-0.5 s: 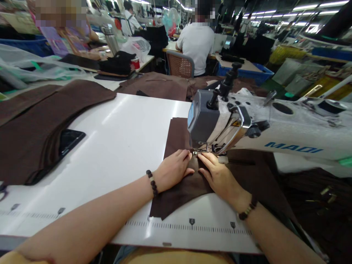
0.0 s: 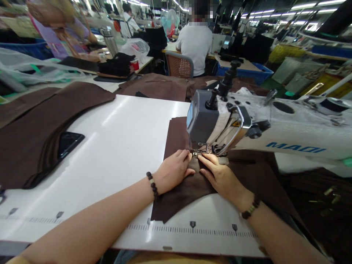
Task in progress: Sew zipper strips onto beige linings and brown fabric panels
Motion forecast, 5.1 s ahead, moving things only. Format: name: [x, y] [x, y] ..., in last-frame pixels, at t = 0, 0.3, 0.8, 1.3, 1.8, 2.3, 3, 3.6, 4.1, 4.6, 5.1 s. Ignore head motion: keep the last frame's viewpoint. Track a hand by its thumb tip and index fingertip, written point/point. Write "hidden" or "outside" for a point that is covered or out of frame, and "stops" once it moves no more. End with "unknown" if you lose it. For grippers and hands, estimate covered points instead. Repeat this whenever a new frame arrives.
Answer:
brown fabric panel with zipper: [235, 169] [234, 168] [235, 169] [235, 168] [235, 168] [236, 168] [214, 215] [205, 205] [202, 207] [202, 203] [204, 214]
left hand: [195, 174]/[191, 157] [195, 174]/[191, 157] [194, 174]/[191, 158] [194, 172]/[192, 157] [195, 170]/[192, 156] [194, 168]/[192, 154] [194, 180]/[193, 167] [196, 183]/[193, 162] [197, 185]/[194, 161] [197, 182]/[194, 159] [186, 254]/[196, 234]
right hand: [203, 168]/[197, 157] [203, 169]/[197, 156] [203, 168]/[197, 156] [202, 167]/[197, 155] [202, 165]/[198, 155] [202, 166]/[199, 154] [207, 181]/[199, 167] [203, 169]/[200, 156] [201, 171]/[199, 157] [201, 168]/[199, 154] [217, 182]/[209, 189]

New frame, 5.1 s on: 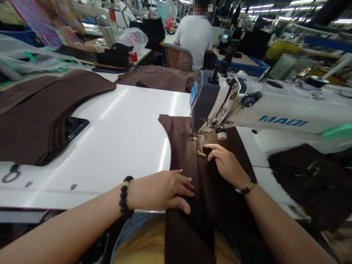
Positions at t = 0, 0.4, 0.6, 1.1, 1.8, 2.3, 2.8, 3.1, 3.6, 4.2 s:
brown fabric panel with zipper: [203, 183] [203, 187] [202, 187] [202, 187] [216, 179] [219, 173] [224, 173] [225, 172] [211, 170] [205, 192]
left hand: [189, 210]/[197, 198] [176, 239]/[193, 215] [169, 238]/[187, 216] [160, 219]/[184, 220] [186, 196]/[197, 184] [202, 212]/[200, 208] [205, 210]/[204, 205] [206, 210]/[206, 206] [204, 213]/[203, 208] [190, 193]/[194, 179]
right hand: [215, 158]/[208, 165] [212, 230]/[202, 210] [207, 227]/[201, 211] [206, 233]/[200, 214] [224, 216]/[213, 202] [231, 213]/[222, 193] [232, 212]/[225, 192] [233, 211]/[226, 193] [228, 216]/[217, 193] outside/[199, 219]

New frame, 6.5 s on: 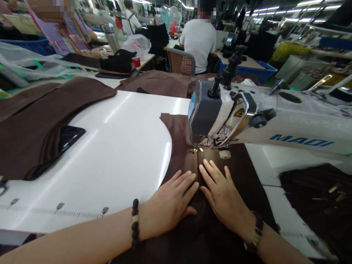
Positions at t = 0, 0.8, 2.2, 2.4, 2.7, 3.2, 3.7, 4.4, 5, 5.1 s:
brown fabric panel with zipper: [201, 197] [201, 195] hidden hidden hidden [207, 171] [204, 174] [202, 176] [202, 173] [201, 173]

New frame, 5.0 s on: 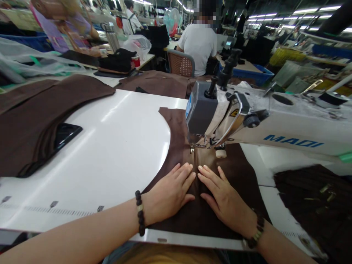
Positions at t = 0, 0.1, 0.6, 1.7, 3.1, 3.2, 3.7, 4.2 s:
brown fabric panel with zipper: [198, 172] [197, 172] [197, 161] [196, 152] [196, 151] [202, 158] [211, 164] [211, 184]
left hand: [195, 199]/[196, 174] [195, 197]/[196, 173] [193, 183]/[195, 163] [191, 174]/[196, 165] [188, 161]/[192, 157] [185, 159]/[190, 157] [195, 172]/[190, 160] [196, 173]/[190, 156]
right hand: [205, 191]/[197, 177] [205, 190]/[196, 175] [204, 180]/[197, 168] [203, 172]/[196, 161] [207, 165]/[210, 157] [204, 180]/[209, 164] [219, 155]/[218, 147] [205, 166]/[205, 152]

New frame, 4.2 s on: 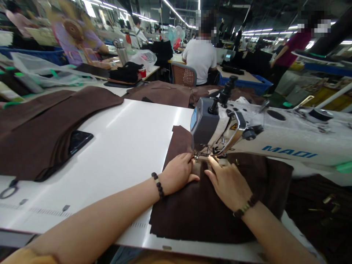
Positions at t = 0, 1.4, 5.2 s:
right hand: [208, 173]/[208, 160] [203, 173]/[200, 161] unknown

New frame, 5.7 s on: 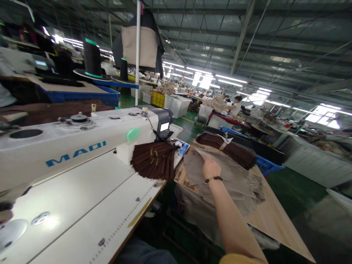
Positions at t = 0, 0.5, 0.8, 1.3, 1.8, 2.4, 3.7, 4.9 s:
beige lining piece: [220, 175] [160, 193] [77, 253] [59, 249] [60, 247] [63, 249] outside [62, 260]
right hand: [206, 160]/[206, 159] [198, 154]/[196, 156] [142, 209]/[145, 203] outside outside [84, 262]/[83, 258] outside [156, 156]/[152, 155]

